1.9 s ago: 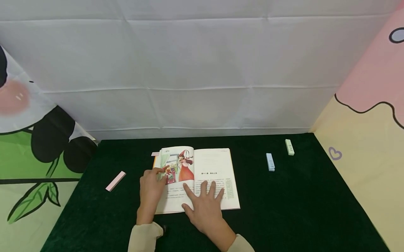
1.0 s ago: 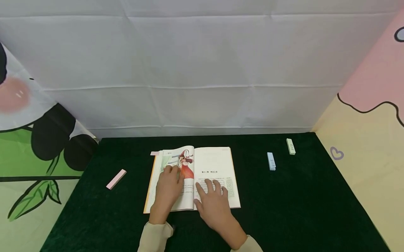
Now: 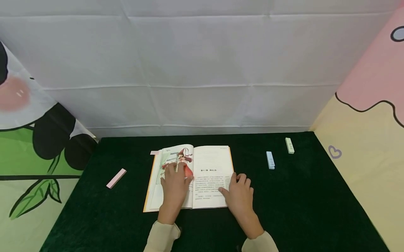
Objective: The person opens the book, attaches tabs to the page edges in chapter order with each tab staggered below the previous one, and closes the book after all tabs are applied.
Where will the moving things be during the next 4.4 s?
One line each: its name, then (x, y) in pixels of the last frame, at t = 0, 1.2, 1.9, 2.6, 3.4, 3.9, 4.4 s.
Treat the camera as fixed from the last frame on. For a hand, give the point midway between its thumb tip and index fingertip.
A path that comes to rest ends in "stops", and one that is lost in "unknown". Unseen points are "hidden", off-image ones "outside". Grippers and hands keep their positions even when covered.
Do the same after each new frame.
left hand: (183, 171) (191, 177) (191, 177) (191, 179) (174, 174) (171, 174) (158, 177)
right hand: (222, 181) (217, 179) (202, 176) (198, 181) (196, 183) (193, 188) unknown

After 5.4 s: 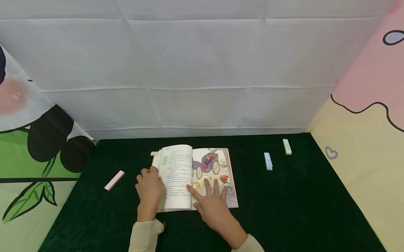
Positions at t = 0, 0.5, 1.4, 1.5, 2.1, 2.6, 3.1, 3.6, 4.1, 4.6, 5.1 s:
left hand: (153, 174) (181, 173) (186, 177) (187, 179) (189, 181) (189, 180) (189, 181) (192, 184) (193, 184) (191, 179) (187, 180)

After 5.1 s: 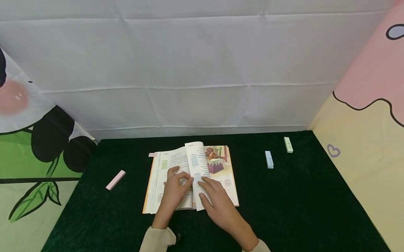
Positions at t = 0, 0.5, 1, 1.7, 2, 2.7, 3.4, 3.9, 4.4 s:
left hand: (188, 179) (178, 175) (164, 178) (152, 182) (151, 179) (182, 173) (186, 177) (188, 178) (190, 179)
right hand: (193, 188) (196, 185) (190, 190) (184, 195) (186, 198) (186, 198) (192, 193) (211, 184) (219, 183)

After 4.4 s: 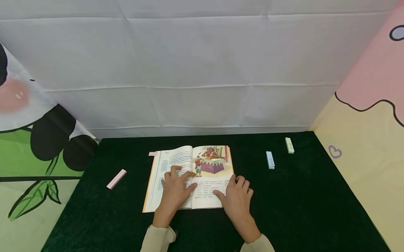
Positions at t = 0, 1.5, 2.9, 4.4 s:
left hand: (190, 179) (193, 181) (189, 176) (173, 175)
right hand: (219, 183) (217, 184) (196, 188) (220, 181)

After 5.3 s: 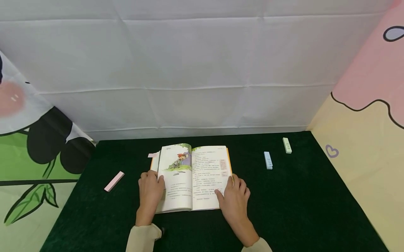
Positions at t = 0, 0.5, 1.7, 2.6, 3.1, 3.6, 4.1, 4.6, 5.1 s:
left hand: (154, 176) (159, 170) (169, 171) (188, 178) (188, 178) (186, 172) (185, 180) (174, 180) (161, 185)
right hand: (217, 183) (209, 191) (210, 194) (219, 180) (206, 185) (198, 188) (197, 189) stops

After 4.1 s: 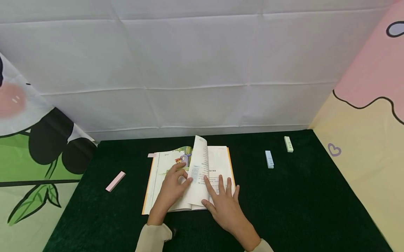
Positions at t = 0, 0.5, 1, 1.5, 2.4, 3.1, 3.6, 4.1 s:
left hand: (185, 179) (174, 180) (162, 185) (155, 188) (179, 174) (190, 180) stops
right hand: (197, 189) (197, 190) (199, 191) (195, 196) (194, 197) (199, 194) (229, 169) (265, 151)

